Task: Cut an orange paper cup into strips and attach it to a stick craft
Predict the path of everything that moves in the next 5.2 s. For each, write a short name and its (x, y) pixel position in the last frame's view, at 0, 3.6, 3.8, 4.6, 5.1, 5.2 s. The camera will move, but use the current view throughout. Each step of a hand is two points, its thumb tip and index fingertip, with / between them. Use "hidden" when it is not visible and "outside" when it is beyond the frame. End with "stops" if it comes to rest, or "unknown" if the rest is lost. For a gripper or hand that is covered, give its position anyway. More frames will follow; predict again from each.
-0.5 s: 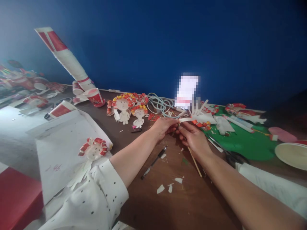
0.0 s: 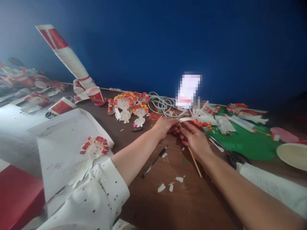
orange paper cup cut into strips: (201, 118) (175, 120) (176, 120) (176, 120) (183, 118) (179, 118)
thin wooden stick: (191, 152) (197, 164) (194, 158) (196, 154) stops
right hand: (179, 128)/(177, 123) (183, 132)/(180, 134) (181, 132)/(179, 133) (181, 131)/(183, 126) stops

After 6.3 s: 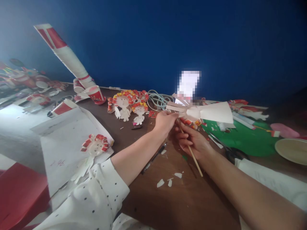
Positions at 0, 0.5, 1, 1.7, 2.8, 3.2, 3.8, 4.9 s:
right hand: (180, 124)/(178, 121) (178, 129)/(176, 119) stops

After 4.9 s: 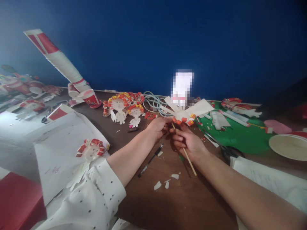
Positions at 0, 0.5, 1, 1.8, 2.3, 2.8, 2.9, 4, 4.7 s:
orange paper cup cut into strips: (185, 115) (183, 118) (184, 113) (186, 112) (192, 116) (197, 117) (197, 117) (198, 114) (199, 118)
thin wooden stick: (184, 149) (184, 149) (185, 149) (190, 144) (183, 146) (184, 144) (184, 144) (187, 145) (184, 147)
left hand: (175, 118)/(172, 119) (174, 119)/(173, 120) (177, 116)/(172, 120) (165, 113)/(164, 114) (169, 117)/(170, 117) (171, 117)/(172, 118) (171, 117)/(172, 117) (174, 117)/(176, 116) (174, 118)/(175, 118)

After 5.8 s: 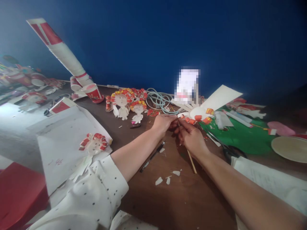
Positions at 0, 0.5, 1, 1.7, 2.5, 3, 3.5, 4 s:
orange paper cup cut into strips: (199, 113) (190, 106) (180, 110) (195, 118) (196, 115) (196, 113) (197, 115) (194, 116)
right hand: (178, 126)/(174, 119) (179, 126)/(177, 117) (178, 126)/(177, 122) (177, 128)/(175, 122) (178, 128)/(177, 123) (177, 127)/(177, 127) (178, 126)/(177, 129) (176, 125)/(174, 124)

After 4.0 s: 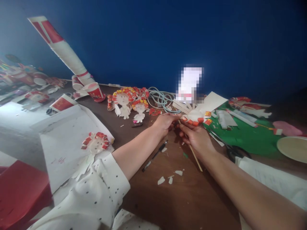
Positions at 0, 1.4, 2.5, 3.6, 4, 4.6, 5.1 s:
orange paper cup cut into strips: (197, 116) (198, 111) (194, 111) (190, 108) stops
right hand: (179, 125)/(177, 124) (181, 126)/(180, 117) (179, 125)/(178, 124) (180, 126)/(180, 121) (179, 126)/(179, 121) (178, 126)/(177, 120) (181, 124)/(180, 119)

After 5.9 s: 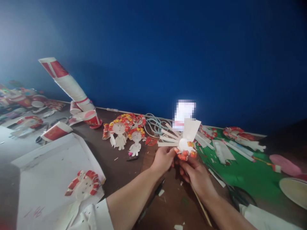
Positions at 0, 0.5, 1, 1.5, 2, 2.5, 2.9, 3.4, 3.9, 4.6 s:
orange paper cup cut into strips: (184, 145) (186, 145) (187, 148) (186, 145) (190, 144) (190, 145) (198, 151) (196, 147) (197, 147) (200, 149)
thin wooden stick: (197, 195) (193, 189) (195, 194) (195, 193) (197, 190) (188, 194) (190, 185) (191, 183) (192, 183) (190, 186)
left hand: (176, 148)/(177, 157) (178, 147)/(177, 157) (181, 147)/(179, 158) (178, 147)/(178, 153) (170, 141)/(169, 143) (170, 142)/(172, 145) (174, 144)/(175, 148) (173, 147)/(175, 147) (173, 148)/(175, 146) (176, 148)/(175, 148)
right hand: (179, 159)/(178, 163) (178, 159)/(177, 161) (180, 159)/(179, 164) (180, 160)/(180, 159) (183, 159)/(184, 154) (177, 166)/(176, 162) (179, 161)/(176, 154) (179, 160)/(177, 150) (181, 159)/(179, 149) (178, 161)/(175, 151)

